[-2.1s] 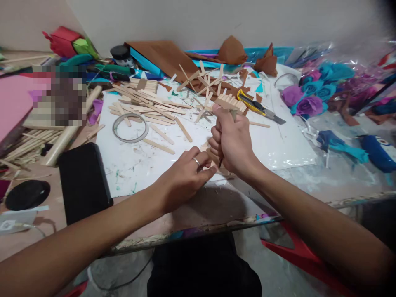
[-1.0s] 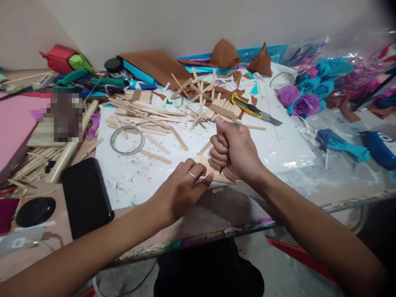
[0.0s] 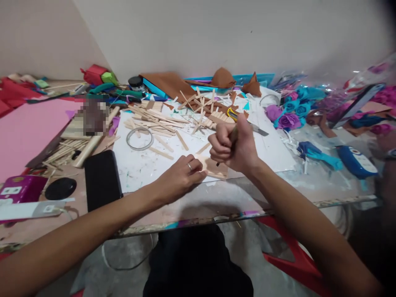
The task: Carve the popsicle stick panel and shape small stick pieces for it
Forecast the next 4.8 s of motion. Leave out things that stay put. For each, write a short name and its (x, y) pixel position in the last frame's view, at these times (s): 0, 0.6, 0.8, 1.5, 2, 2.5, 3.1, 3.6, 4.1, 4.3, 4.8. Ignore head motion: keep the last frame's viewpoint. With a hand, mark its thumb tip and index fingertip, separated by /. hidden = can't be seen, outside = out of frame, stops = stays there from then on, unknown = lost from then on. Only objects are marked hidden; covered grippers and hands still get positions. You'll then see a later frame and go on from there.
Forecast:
wooden-handled carving tool: (231, 139) (225, 145) (223, 151) (228, 154) (231, 156) (227, 148) (219, 150) (234, 157) (244, 150) (220, 155) (233, 142)
short flat popsicle stick: hidden hidden hidden hidden (214, 174) (215, 173) (214, 174) (213, 174) (215, 174) (211, 171) (203, 153)
left hand: (202, 177)/(208, 175) (202, 172)/(205, 173) (203, 172)/(203, 175) (200, 174)/(202, 179) (197, 174)/(204, 174) (197, 178)/(204, 172) (197, 177)/(202, 175) (201, 178)/(205, 174) (202, 177)/(206, 172) (201, 170)/(201, 170) (202, 164)/(199, 169)
right hand: (236, 112)/(230, 147) (228, 119)/(229, 155) (221, 128)/(227, 160) unknown

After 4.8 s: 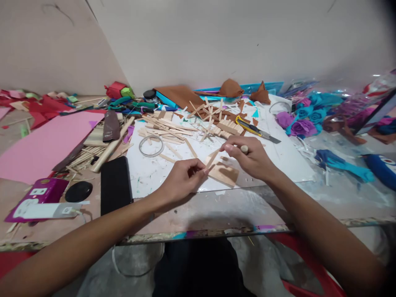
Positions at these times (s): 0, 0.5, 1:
wooden-handled carving tool: (243, 148) (228, 162) (226, 164)
right hand: (221, 151)/(222, 157) (211, 171)/(214, 174) (210, 172)/(216, 175)

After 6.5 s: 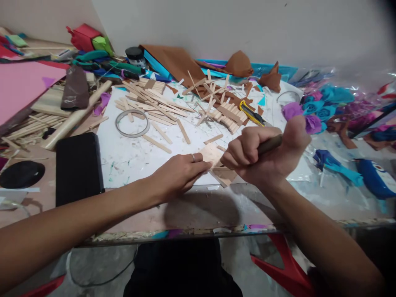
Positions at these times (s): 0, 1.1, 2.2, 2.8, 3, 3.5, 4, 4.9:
wooden-handled carving tool: (265, 147) (243, 149) hidden (246, 150) (263, 148) (238, 158) (246, 154) (243, 155)
left hand: (206, 171)/(212, 170) (200, 175)/(206, 176) (207, 173)/(205, 178) (209, 172)/(205, 179) (209, 173)/(204, 180) (207, 172)/(213, 175) stops
right hand: (317, 101)/(261, 161) (254, 114)/(245, 163) (232, 148)/(236, 172) (265, 109)/(251, 161) (291, 101)/(264, 162) (235, 134)/(241, 170) (240, 132)/(243, 167) (250, 124)/(246, 168)

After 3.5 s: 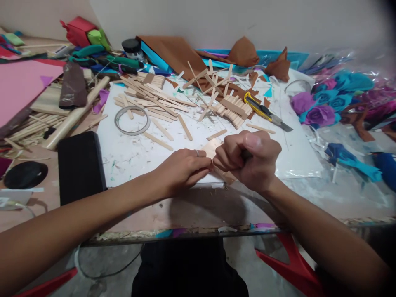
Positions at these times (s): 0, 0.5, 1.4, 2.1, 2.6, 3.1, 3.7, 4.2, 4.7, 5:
wooden-handled carving tool: (246, 154) (255, 149) (252, 151) (246, 156) (253, 152) (266, 148) (249, 155) (253, 147) (256, 140) (246, 137)
left hand: (210, 169)/(217, 172) (212, 171)/(213, 175) (213, 170)/(216, 173) (212, 170)/(212, 175) (212, 171)/(214, 175) (212, 170)/(207, 177) (210, 171)/(213, 175) (211, 171)/(208, 177) stops
right hand: (243, 127)/(249, 167) (249, 124)/(251, 163) (261, 114)/(254, 164) (244, 125)/(251, 166) (260, 108)/(254, 162) (263, 123)/(268, 164) (238, 129)/(253, 166) (243, 131)/(252, 165) (284, 86)/(253, 148) (269, 87)/(249, 141)

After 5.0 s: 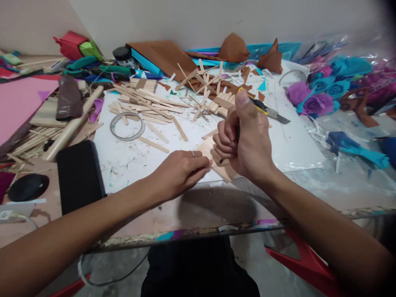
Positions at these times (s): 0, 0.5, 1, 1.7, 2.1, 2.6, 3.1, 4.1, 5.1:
wooden-handled carving tool: (235, 134) (232, 136) (232, 137) (231, 123) (227, 124) (251, 115) (233, 126) (220, 129) hidden
left hand: (209, 169)/(206, 176) (210, 169)/(205, 175) (209, 168)/(206, 174) (210, 168)/(205, 175) (209, 169)/(206, 175) (208, 170)/(200, 177) (209, 169)/(210, 173) (208, 169)/(209, 174) (195, 182)/(198, 188)
right hand: (249, 82)/(241, 138) (241, 80)/(240, 128) (241, 78)/(242, 128) (245, 76)/(232, 124) (246, 86)/(229, 129) (291, 49)/(251, 116) (256, 78)/(230, 133) (240, 93)/(221, 137) (218, 121)/(217, 130)

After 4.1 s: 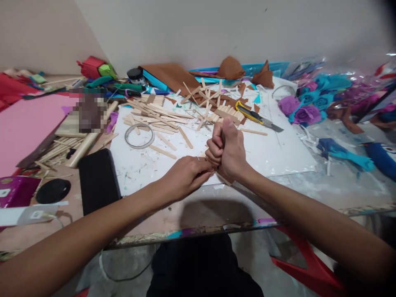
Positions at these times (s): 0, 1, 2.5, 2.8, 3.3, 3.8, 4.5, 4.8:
wooden-handled carving tool: (222, 139) hidden (255, 156) stops
short flat popsicle stick: (222, 177) hidden (207, 154) (207, 148) (189, 143) (200, 145) (197, 150) (196, 153)
left hand: (212, 173)/(213, 178) (203, 183)/(205, 188) (202, 163)/(201, 169) (199, 160)/(200, 159) (194, 147)/(189, 143) (199, 152)/(196, 150) (201, 159)/(196, 158) (202, 161)/(197, 156)
right hand: (237, 113)/(223, 145) (220, 132)/(219, 139) (204, 159)/(205, 160) (222, 132)/(220, 133) (248, 129)/(249, 131) (202, 153)/(203, 160) (204, 155)/(202, 161) (203, 158)/(205, 165)

